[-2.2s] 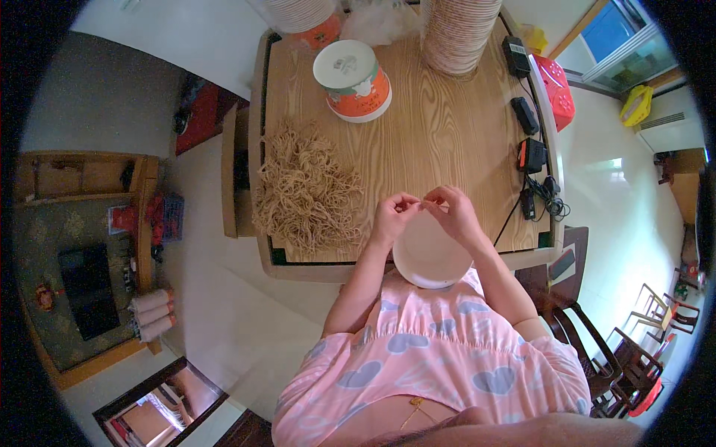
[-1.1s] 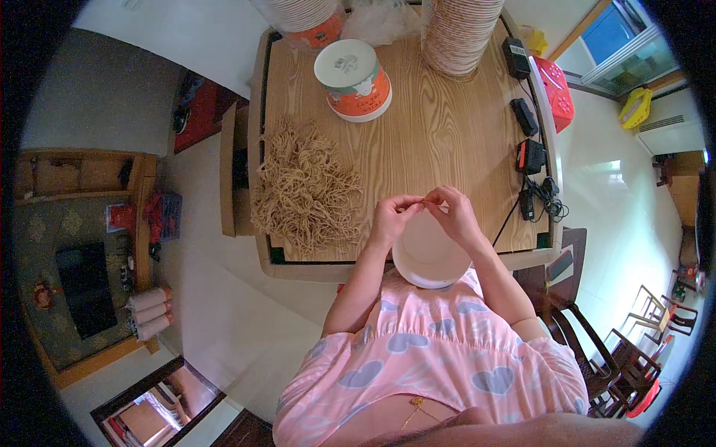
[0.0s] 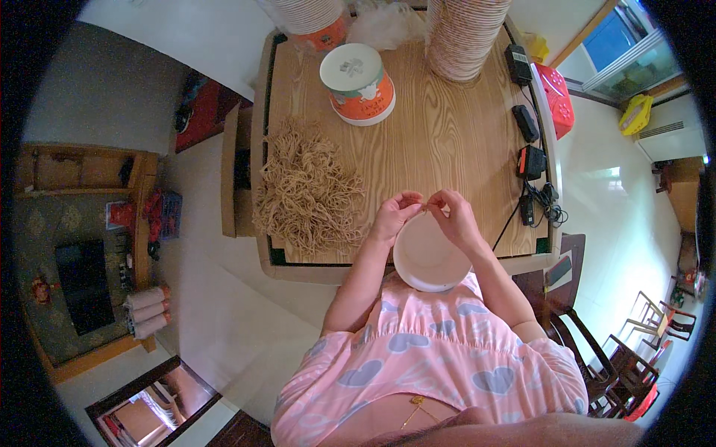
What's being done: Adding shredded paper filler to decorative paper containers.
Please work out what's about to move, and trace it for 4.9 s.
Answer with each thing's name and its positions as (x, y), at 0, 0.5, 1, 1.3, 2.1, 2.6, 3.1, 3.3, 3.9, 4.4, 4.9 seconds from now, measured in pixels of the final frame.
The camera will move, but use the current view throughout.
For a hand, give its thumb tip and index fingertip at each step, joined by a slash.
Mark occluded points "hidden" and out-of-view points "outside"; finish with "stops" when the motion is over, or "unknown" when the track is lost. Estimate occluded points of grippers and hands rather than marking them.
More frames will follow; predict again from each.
right hand: (432, 207)/(434, 205) (435, 205)/(436, 203) (435, 206)/(434, 204) (435, 206)/(435, 206) (436, 205)/(436, 204) (433, 212)/(434, 206) (431, 201)/(431, 198) (426, 201)/(427, 192) (426, 204)/(430, 200) stops

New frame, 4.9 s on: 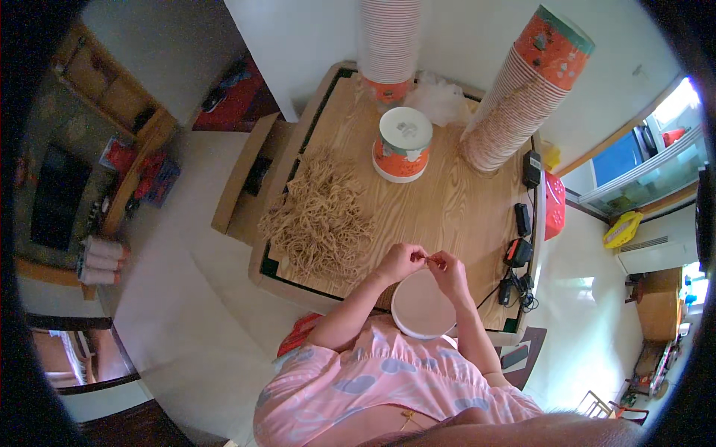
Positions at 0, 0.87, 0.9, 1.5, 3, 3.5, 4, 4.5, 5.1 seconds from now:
short piece of brown twine: (426, 258) (425, 257) (424, 256) (424, 255) (430, 259) (433, 265) (434, 267) (435, 273) (435, 273)
left hand: (424, 261)/(425, 257) (421, 257)/(420, 255) (421, 257)/(421, 255) (423, 253)/(422, 251) (427, 257)/(430, 245) (431, 264)/(428, 267) (424, 277)/(418, 274) (423, 291)/(423, 285) (421, 290)/(423, 285)
right hand: (431, 262)/(433, 261) (430, 261)/(432, 260) (430, 260)/(432, 259) (430, 257)/(432, 255) (433, 256)/(431, 259) (440, 251)/(438, 253) (442, 253)/(440, 255) (440, 264)/(440, 266) (441, 263)/(442, 264)

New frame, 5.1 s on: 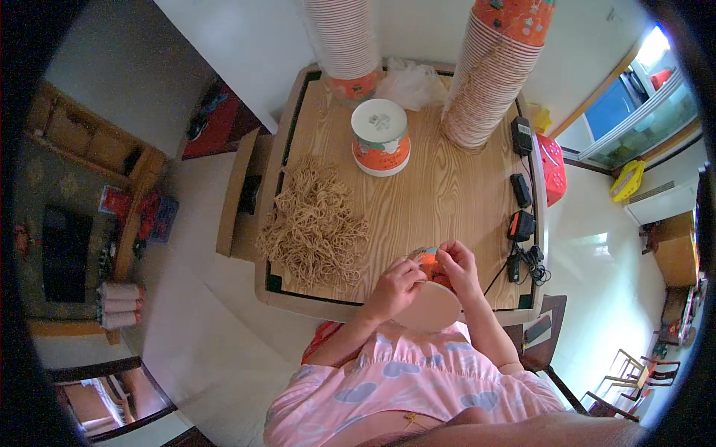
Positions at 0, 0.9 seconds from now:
orange paper tub with white interior: (425, 296) (422, 280)
short piece of brown twine: (433, 265) (448, 250)
left hand: (421, 284)/(421, 280) (408, 270)/(393, 244)
right hand: (438, 253)/(439, 255) (459, 236)/(459, 238)

